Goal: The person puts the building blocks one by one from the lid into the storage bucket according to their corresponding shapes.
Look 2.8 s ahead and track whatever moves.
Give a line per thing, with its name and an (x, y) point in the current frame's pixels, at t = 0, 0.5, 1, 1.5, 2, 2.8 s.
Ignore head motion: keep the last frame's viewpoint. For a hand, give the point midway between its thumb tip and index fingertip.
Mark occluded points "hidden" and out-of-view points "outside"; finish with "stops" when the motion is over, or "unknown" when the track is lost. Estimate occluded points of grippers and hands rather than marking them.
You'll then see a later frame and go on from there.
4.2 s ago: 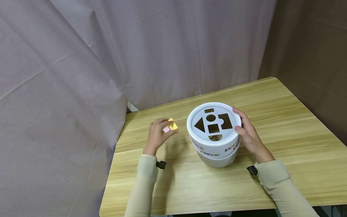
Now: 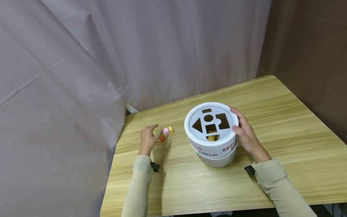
red-orange block: (162, 138) (161, 137) (161, 137) (160, 127) (172, 112) (190, 100)
left hand: (167, 127) (169, 136) (169, 136) (168, 126) (179, 112) (197, 100)

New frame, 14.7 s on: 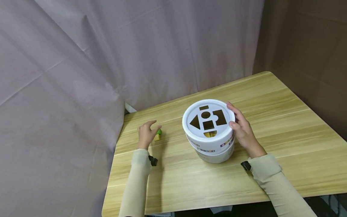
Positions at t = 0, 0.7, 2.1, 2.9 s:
yellow block: (157, 137) (156, 136) (157, 124) (188, 99)
left hand: (165, 123) (163, 139) (164, 123) (194, 100)

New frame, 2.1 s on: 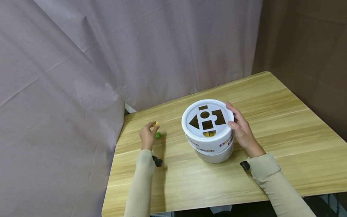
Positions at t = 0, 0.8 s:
yellow block: (157, 124) (187, 99)
left hand: (164, 124) (194, 100)

